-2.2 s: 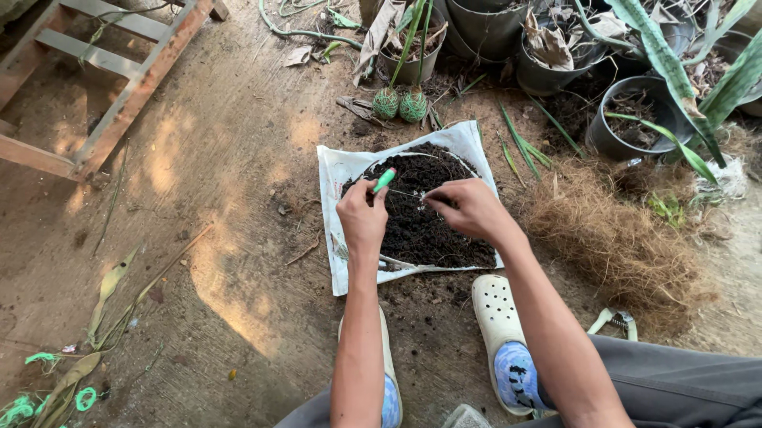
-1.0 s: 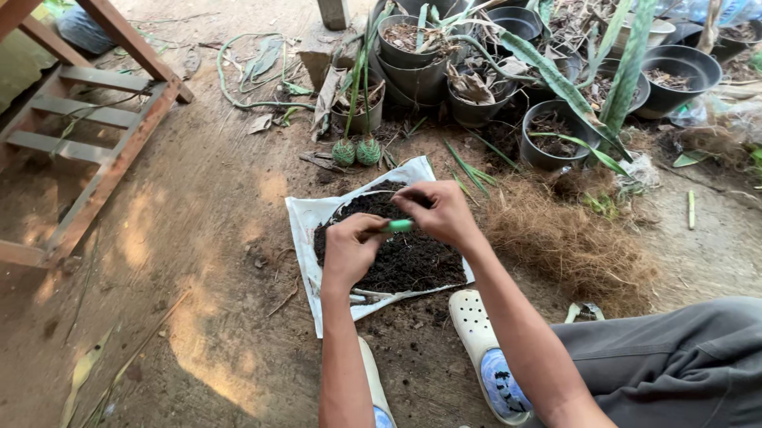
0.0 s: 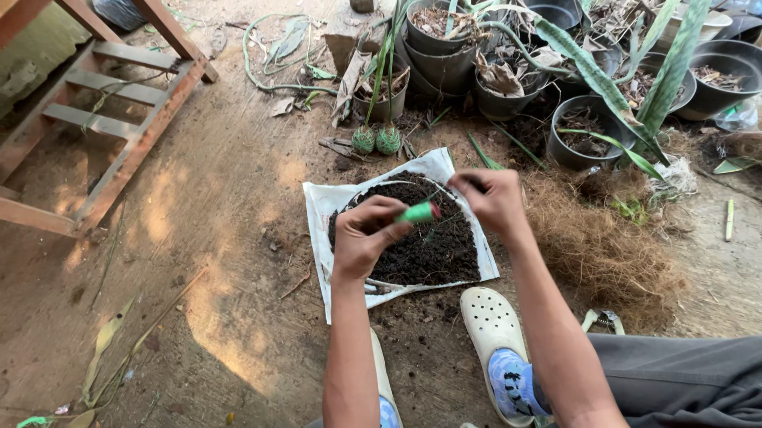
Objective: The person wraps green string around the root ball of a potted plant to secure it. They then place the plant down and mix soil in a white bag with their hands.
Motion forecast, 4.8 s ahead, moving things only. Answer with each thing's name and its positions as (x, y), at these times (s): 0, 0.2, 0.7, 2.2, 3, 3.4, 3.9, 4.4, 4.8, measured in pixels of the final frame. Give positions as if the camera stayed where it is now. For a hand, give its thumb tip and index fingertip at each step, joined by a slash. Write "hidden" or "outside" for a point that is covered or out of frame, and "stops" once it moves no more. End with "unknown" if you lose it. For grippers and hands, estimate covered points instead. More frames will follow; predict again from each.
small green string spool: (417, 213) (387, 176) (429, 204) (474, 232) (462, 220) (433, 198) (455, 222) (430, 222) (440, 207)
left hand: (409, 224)/(408, 211) (391, 194)/(387, 185) (426, 211)/(423, 201) (460, 235)/(460, 223) (452, 227)/(452, 213) (435, 206)/(429, 197) (444, 226)/(441, 211) (430, 230)/(427, 208) (437, 222)/(433, 195)
right hand: (456, 179)/(449, 182) (433, 225)/(427, 224) (451, 208)/(446, 208) (476, 196)/(472, 192) (464, 198)/(460, 192) (453, 212)/(449, 204) (458, 211)/(449, 209) (446, 217)/(443, 211) (450, 216)/(445, 211)

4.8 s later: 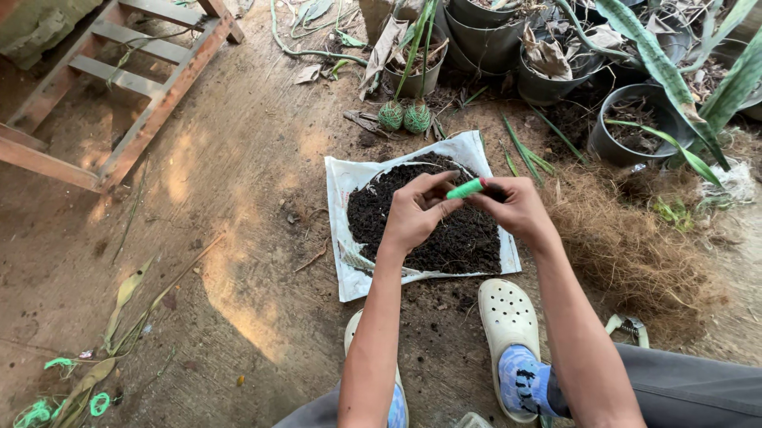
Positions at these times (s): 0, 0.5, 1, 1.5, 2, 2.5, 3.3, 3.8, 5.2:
small green string spool: (466, 189) (433, 198) (307, 236) (304, 258) (300, 279) stops
left hand: (460, 204)/(458, 175) (433, 201)/(430, 189) (311, 236)/(301, 234) (295, 258)/(278, 259) (409, 204)/(396, 184) (409, 202)/(411, 195) (405, 171)/(409, 171) (404, 71)/(428, 87) (411, 233)/(416, 230)
right hand: (474, 198)/(468, 192) (443, 209)/(440, 204) (478, 203)/(481, 196) (452, 202)/(450, 195) (459, 183)/(461, 178) (430, 179)/(429, 165) (455, 159)/(454, 155) (415, 97)/(410, 83) (488, 189)/(491, 191)

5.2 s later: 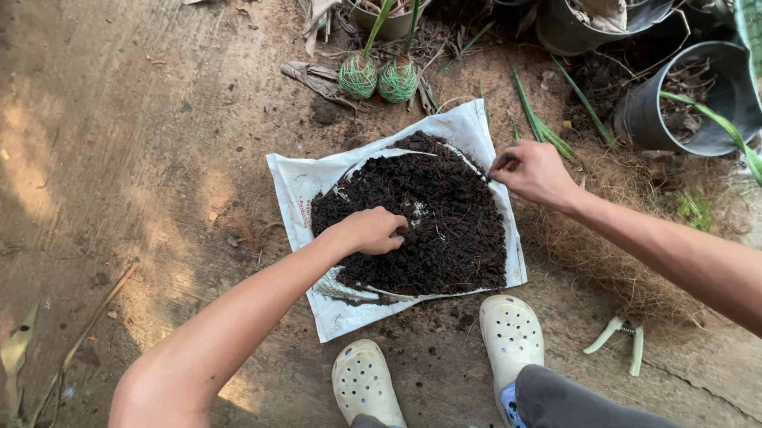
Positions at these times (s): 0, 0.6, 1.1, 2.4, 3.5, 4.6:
left hand: (399, 243)/(402, 231) (409, 246)/(413, 240) (413, 256)/(416, 247) (424, 268)/(426, 251) (404, 259)/(410, 258) (410, 256)/(411, 251)
right hand: (499, 174)/(501, 174) (444, 230)/(445, 215) (480, 182)/(477, 181) (489, 231)/(484, 229) (464, 288)/(470, 278) (472, 295)/(485, 285)

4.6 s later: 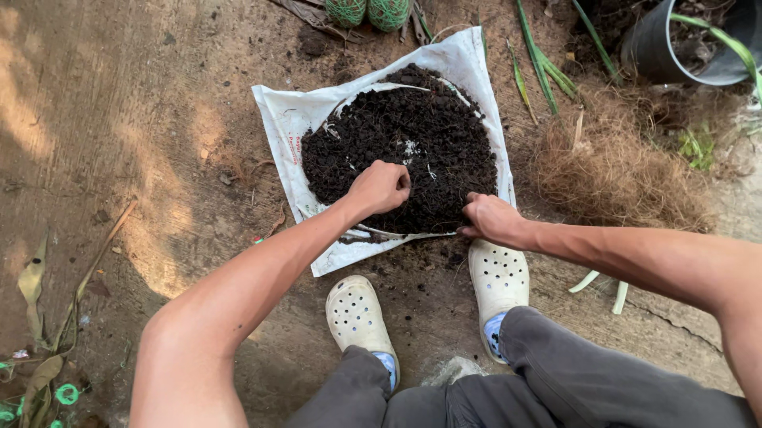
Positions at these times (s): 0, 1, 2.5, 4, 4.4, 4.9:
left hand: (404, 191)/(405, 187) (398, 183)/(400, 182) (400, 178)/(400, 177) (381, 143)/(380, 143) (407, 154)/(402, 148) (405, 179)/(404, 170)
right hand: (466, 231)/(480, 221) (472, 202)/(477, 184) (476, 163)/(473, 160) (445, 134)/(441, 123) (424, 164)/(420, 150) (430, 197)/(426, 186)

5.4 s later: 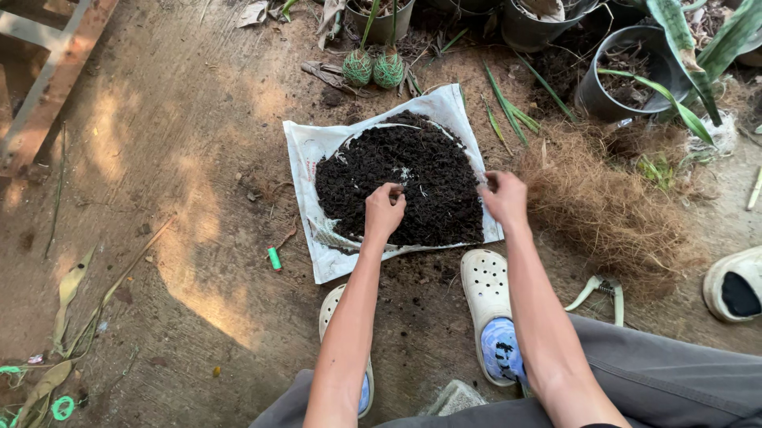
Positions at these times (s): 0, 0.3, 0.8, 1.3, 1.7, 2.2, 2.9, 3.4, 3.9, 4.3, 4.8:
left hand: (403, 195)/(399, 188) (411, 201)/(406, 193) (418, 213)/(421, 208) (414, 177)/(427, 183) (382, 181)/(396, 177) (356, 158)/(364, 147) (438, 163)/(467, 152) (361, 133)/(372, 122) (354, 146)/(345, 122) (429, 158)/(452, 132) (494, 172)/(509, 155)
right hand: (480, 187)/(485, 173) (475, 201)/(475, 194) (472, 182)/(474, 174) (433, 188)/(434, 183) (387, 214)/(391, 182) (403, 184)/(400, 161) (465, 141)/(454, 118) (371, 214)/(373, 157) (362, 216)/(360, 161) (436, 145)/(434, 97) (541, 113)/(549, 70)

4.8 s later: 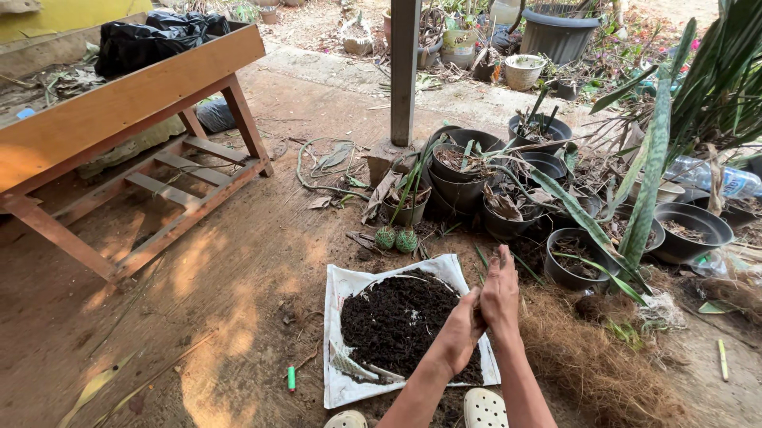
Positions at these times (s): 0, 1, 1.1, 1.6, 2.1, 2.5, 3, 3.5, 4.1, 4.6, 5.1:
left hand: (473, 288)/(487, 290) (392, 263)/(419, 248) (417, 273)/(442, 266) (419, 264)/(442, 260) (379, 260)/(396, 248) (414, 270)/(420, 261) (393, 289)/(418, 300) (347, 299)/(364, 300) (348, 304)/(355, 300) (372, 313)/(366, 311) (385, 316)/(381, 317)
right hand: (497, 259)/(505, 244) (388, 302)/(402, 264) (419, 279)/(425, 249) (443, 272)/(438, 253) (432, 294)/(420, 259) (420, 287)/(426, 261) (397, 311)/(405, 287) (386, 327)/(376, 316) (479, 295)/(487, 284) (401, 298)/(398, 289) (393, 297)/(395, 296)

